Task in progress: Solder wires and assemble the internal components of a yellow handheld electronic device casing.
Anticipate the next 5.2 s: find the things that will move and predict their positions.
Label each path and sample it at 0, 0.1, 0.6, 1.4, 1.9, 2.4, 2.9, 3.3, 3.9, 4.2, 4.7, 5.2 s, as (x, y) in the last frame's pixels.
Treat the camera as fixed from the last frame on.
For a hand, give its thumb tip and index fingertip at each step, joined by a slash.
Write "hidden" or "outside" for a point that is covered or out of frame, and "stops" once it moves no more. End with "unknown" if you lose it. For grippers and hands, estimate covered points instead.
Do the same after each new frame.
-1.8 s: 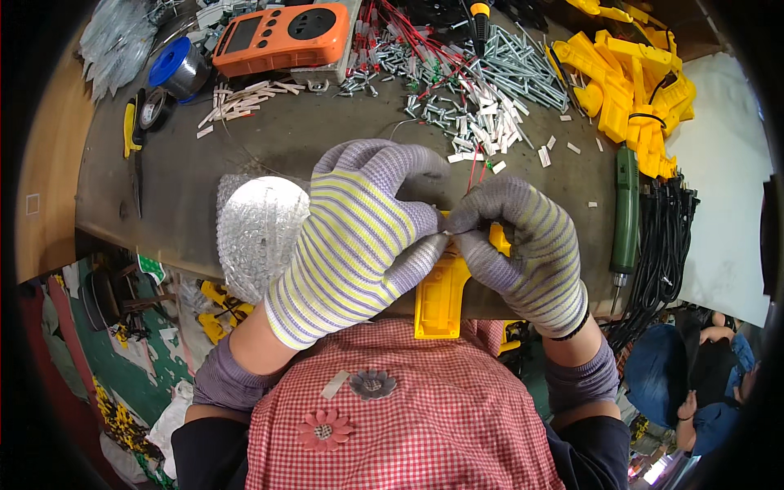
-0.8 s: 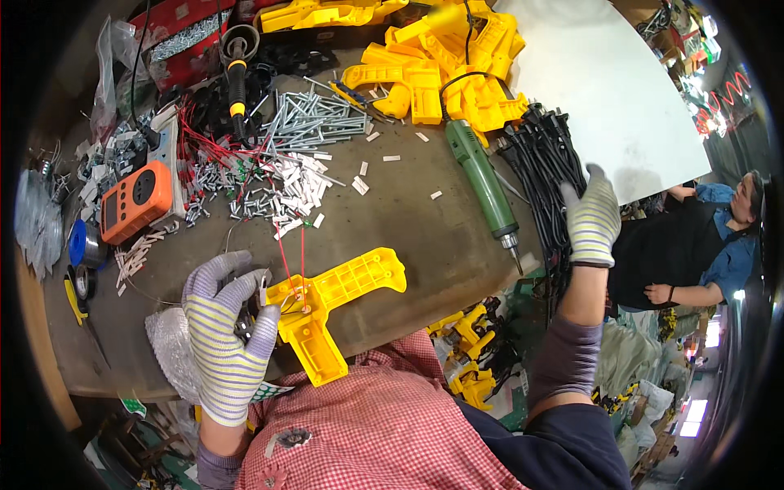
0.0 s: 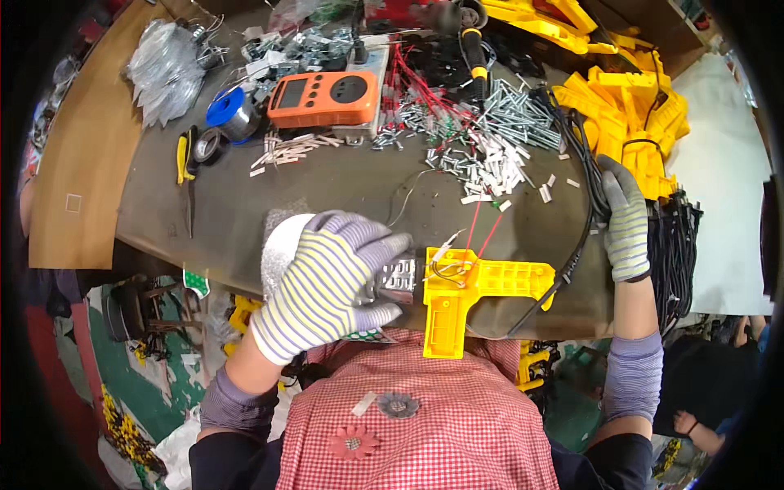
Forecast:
yellow device casing with wires and bubble-wrapped metal head: (443, 279) (442, 279) (442, 279) (442, 279) (442, 279) (442, 279) (442, 279) (442, 279) (442, 279) (442, 279) (450, 277) (432, 313)
black bundled power cord: (593, 190) (587, 192) (580, 196) (584, 189) (582, 188) (580, 185) (583, 191) (587, 191) (585, 195) (598, 192) (589, 196) (565, 199)
thin white insulating sleeve: hidden hidden hidden hidden (444, 232) (455, 238) (476, 254) (481, 256) (487, 260) (511, 228) (483, 220) (457, 302)
left hand: (386, 303)/(397, 238) (367, 276)/(373, 220) (273, 168)/(276, 158) (367, 207)/(372, 198) (439, 242)/(442, 216) (441, 244)/(441, 220) (448, 260)/(454, 248) (482, 292)/(481, 264) (443, 260)/(435, 249) (389, 364)/(367, 342) (428, 308)/(423, 294) (426, 282)/(434, 258)
right hand: (608, 168)/(600, 155) (602, 179)/(600, 162) (489, 340)/(495, 319) (516, 238)/(503, 249) (512, 258)/(497, 261) (512, 261)/(497, 267) (483, 266)/(485, 257) (502, 272)/(501, 214) (497, 271)/(490, 256) (509, 244)/(505, 217) (471, 232)/(473, 217) (439, 300)/(449, 285)

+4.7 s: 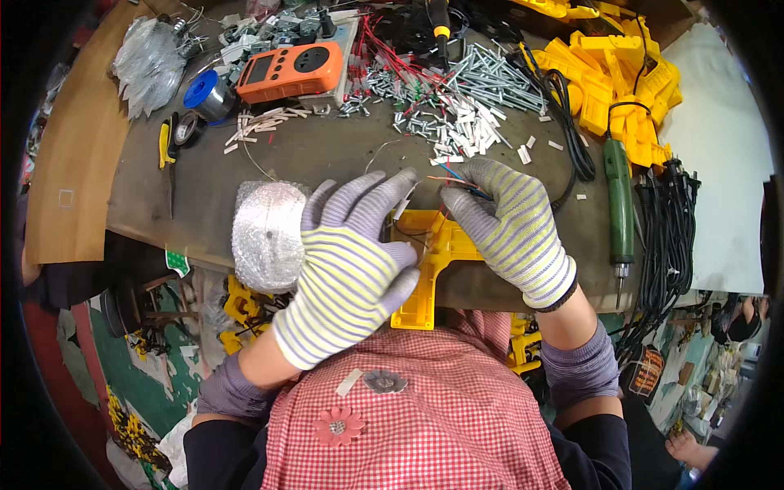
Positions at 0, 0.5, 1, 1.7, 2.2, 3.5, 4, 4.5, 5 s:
yellow device casing with wires and bubble-wrapped metal head: (425, 243) (399, 279) (401, 286) (423, 270) (426, 269) (428, 274) (418, 284) (425, 273) (425, 230)
black bundled power cord: (579, 157) (549, 156) (548, 157) (553, 155) (554, 155) (557, 155) (556, 155) (559, 152) (569, 151)
thin white insulating sleeve: (463, 183) (429, 270) (444, 280) hidden hidden hidden hidden hidden hidden
left hand: (406, 279)/(399, 262) (397, 247)/(407, 222) (401, 249)/(406, 226) (411, 254)/(414, 231) (408, 242)/(415, 225) (415, 247)/(412, 230) (420, 259)/(418, 251) (416, 253)/(422, 233) (412, 263)/(415, 243)
right hand: (449, 196)/(452, 181) (413, 267)/(423, 251) (427, 274)/(433, 256) (469, 256)/(482, 227) (471, 261)/(481, 245) (459, 246)/(464, 227) (451, 262)/(456, 254) (453, 267)/(450, 254) (472, 269)/(489, 260)

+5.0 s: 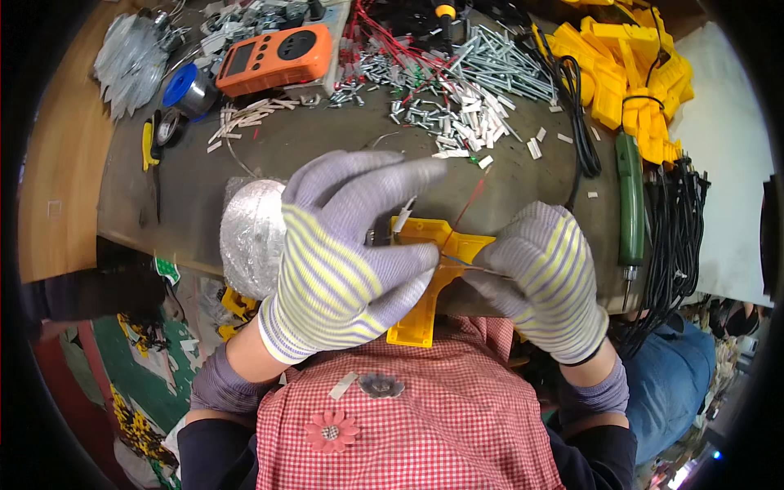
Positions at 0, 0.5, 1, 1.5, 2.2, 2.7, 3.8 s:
yellow device casing with wires and bubble-wrapped metal head: (426, 238) (423, 266) stops
black bundled power cord: (586, 151) (588, 151) (591, 152) (582, 124) (594, 153) (594, 149) (561, 218)
left hand: (413, 274)/(416, 254) (456, 211)/(466, 152) (468, 215)/(484, 155) (483, 244)/(519, 143) (475, 247)/(557, 153) (472, 251)/(549, 148) (408, 194)/(412, 128)
right hand: (477, 276)/(496, 268) (473, 259)/(502, 246) (475, 257)/(499, 244) (525, 237)/(524, 216) (516, 265)/(524, 255) (513, 270)/(515, 253) outside

